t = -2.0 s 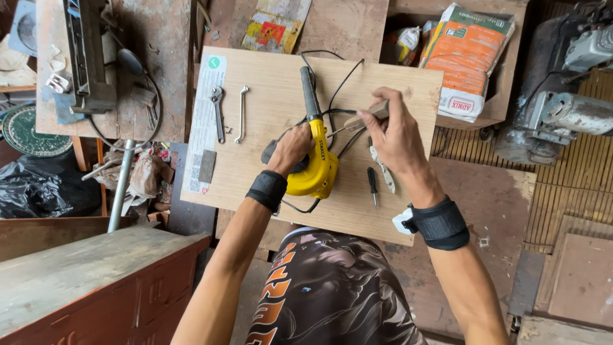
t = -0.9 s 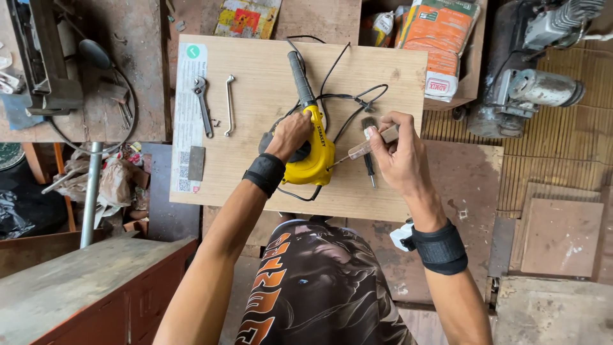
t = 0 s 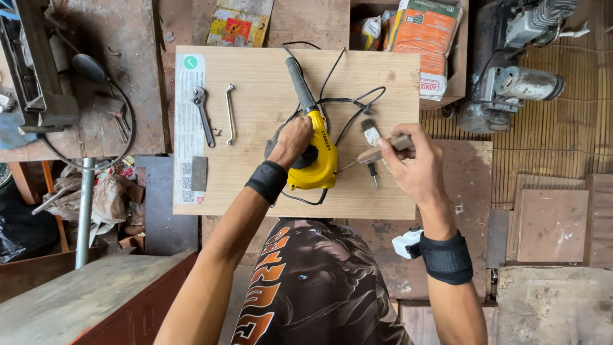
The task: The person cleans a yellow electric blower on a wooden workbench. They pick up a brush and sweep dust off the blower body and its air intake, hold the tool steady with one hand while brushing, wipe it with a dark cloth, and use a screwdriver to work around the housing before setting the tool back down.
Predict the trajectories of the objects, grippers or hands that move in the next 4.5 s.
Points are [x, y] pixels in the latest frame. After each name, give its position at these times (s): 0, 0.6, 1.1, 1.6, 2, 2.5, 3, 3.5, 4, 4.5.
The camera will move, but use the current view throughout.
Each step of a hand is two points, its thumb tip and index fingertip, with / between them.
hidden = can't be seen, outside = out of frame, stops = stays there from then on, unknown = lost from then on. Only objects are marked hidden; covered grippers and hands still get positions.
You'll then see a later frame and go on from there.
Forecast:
left hand: [313, 132]/[306, 127] [272, 120]/[269, 122] [225, 128]/[222, 132] [214, 120]/[215, 123] [296, 157]/[287, 131] [337, 181]/[322, 142] [337, 176]/[337, 169] [336, 175]/[336, 168] [343, 181]/[334, 169] [331, 182]/[335, 169]
right hand: [381, 142]/[393, 134] [377, 143]/[389, 134] [389, 145]/[402, 132] [394, 142]/[408, 132] [389, 139]/[401, 123] [381, 134]/[396, 129] [367, 128]/[385, 122] [366, 132]/[378, 127] [372, 146]/[375, 129] [365, 144]/[384, 127]

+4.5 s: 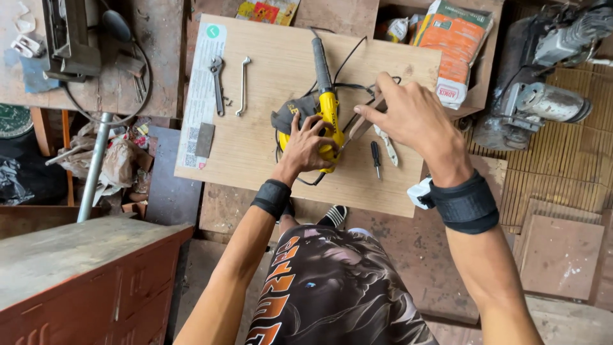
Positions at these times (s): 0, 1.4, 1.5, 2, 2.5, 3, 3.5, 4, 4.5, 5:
wooden-handled screwdriver: [361, 126] [352, 133] [345, 135] [338, 132] stops
right hand: [361, 109]/[382, 94] [357, 117]/[373, 106] [351, 131]/[363, 123] [340, 103]/[363, 64] [356, 138]/[350, 136] [362, 135]/[357, 131] [352, 123]/[341, 91] [330, 113]/[350, 78] [347, 108]/[358, 102] [341, 104]/[365, 80]

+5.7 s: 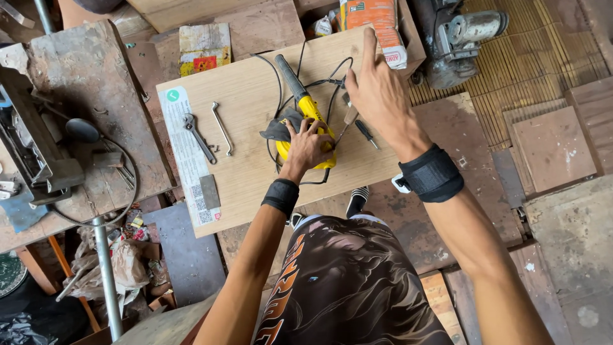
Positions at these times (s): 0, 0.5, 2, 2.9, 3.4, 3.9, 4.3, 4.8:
yellow electric blower: [308, 137] [309, 138] [322, 131] [311, 124] [308, 123] [307, 126] [308, 131] [321, 123]
wooden-handled screwdriver: [351, 114] [348, 115] [378, 89] [372, 79] [366, 77] [371, 82] [375, 79] [390, 54]
left hand: [330, 155]/[331, 145] [330, 153]/[332, 142] [337, 149]/[334, 141] [337, 145]/[336, 137] [336, 141]/[332, 135] [334, 142]/[331, 136] [335, 146]/[329, 136] [325, 121]/[316, 120]
right hand: [352, 73]/[372, 29] [344, 83]/[355, 58] [366, 93]/[371, 73] [373, 82]/[364, 60] [361, 76]/[357, 45] [370, 85]/[356, 58] [375, 83]/[369, 59] [389, 50]/[393, 23]

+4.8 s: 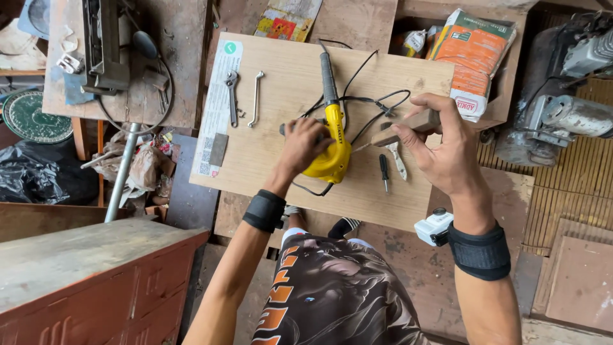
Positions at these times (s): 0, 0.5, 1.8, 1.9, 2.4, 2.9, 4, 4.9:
yellow electric blower: [324, 148] [314, 136] [314, 136] [316, 140] stops
wooden-handled screwdriver: [396, 132] [336, 114] [330, 140] [334, 143] [342, 149] [306, 136] [296, 129] [289, 139]
left hand: [335, 144]/[328, 138] [255, 127]/[254, 123] [293, 158]/[292, 136] [309, 178]/[300, 139] [325, 178]/[311, 130] [325, 184]/[317, 134] [324, 181]/[310, 129] [325, 181]/[308, 130]
right hand: [397, 127]/[416, 102] [344, 109]/[360, 87] [347, 125]/[361, 112] [350, 128]/[365, 115] [358, 130]/[381, 125] [325, 109]/[325, 110] [325, 83]/[324, 100] [322, 88]/[322, 120]

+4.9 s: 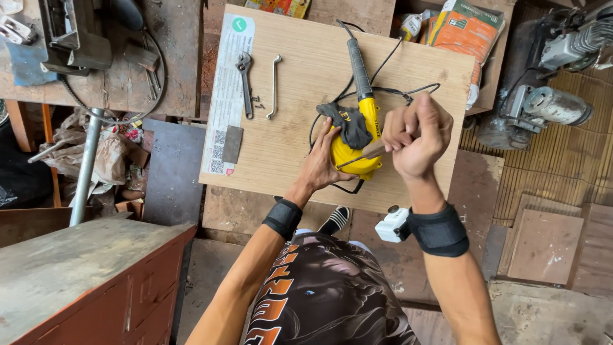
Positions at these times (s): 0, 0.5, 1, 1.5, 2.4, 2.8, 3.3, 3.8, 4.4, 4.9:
yellow electric blower: [357, 143] [356, 145] [352, 146] [349, 143] [350, 140] [348, 138] [348, 134] [343, 138] stops
wooden-handled screwdriver: [374, 149] [377, 151] [371, 162] [368, 168] [396, 178] [404, 189] [403, 182] [374, 183] [354, 191] [353, 199]
left hand: [357, 180]/[339, 126] [349, 176]/[338, 127] [345, 151]/[337, 131] [343, 150]/[333, 132] [341, 148]/[325, 123] [338, 145]/[322, 122] [333, 139]/[316, 116] [330, 144]/[312, 122] [329, 148]/[315, 122] [325, 145]/[314, 126]
right hand: [433, 99]/[416, 131] [390, 128]/[407, 126] [394, 158]/[395, 150] [375, 169]/[391, 158] [397, 160]/[422, 152] [439, 183]/[421, 177] [401, 158]/[419, 137] [400, 179]/[392, 178] [357, 169]/[377, 157] [388, 210]/[364, 200]

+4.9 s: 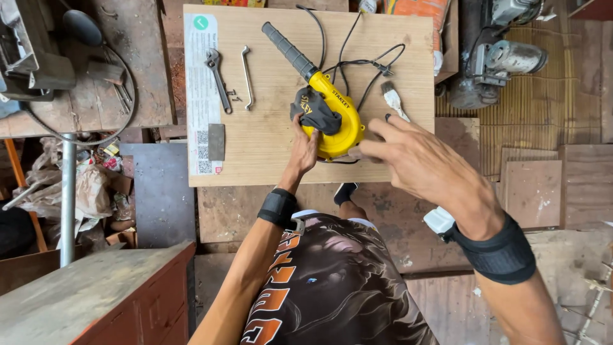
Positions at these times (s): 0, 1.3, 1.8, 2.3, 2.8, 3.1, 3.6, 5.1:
left hand: [315, 128]/[301, 112] [317, 130]/[301, 113] [318, 129]/[300, 111] [321, 145]/[329, 131] [332, 165]/[336, 158] [329, 165]/[337, 157] [333, 164]/[336, 157] [335, 165]/[333, 155]
right hand: [393, 154]/[368, 148] [347, 165]/[352, 137] [354, 157]/[361, 123] [374, 158]/[364, 136] [366, 157]/[357, 126] [386, 158]/[369, 150] [379, 139]/[385, 119] [394, 174]/[364, 160]

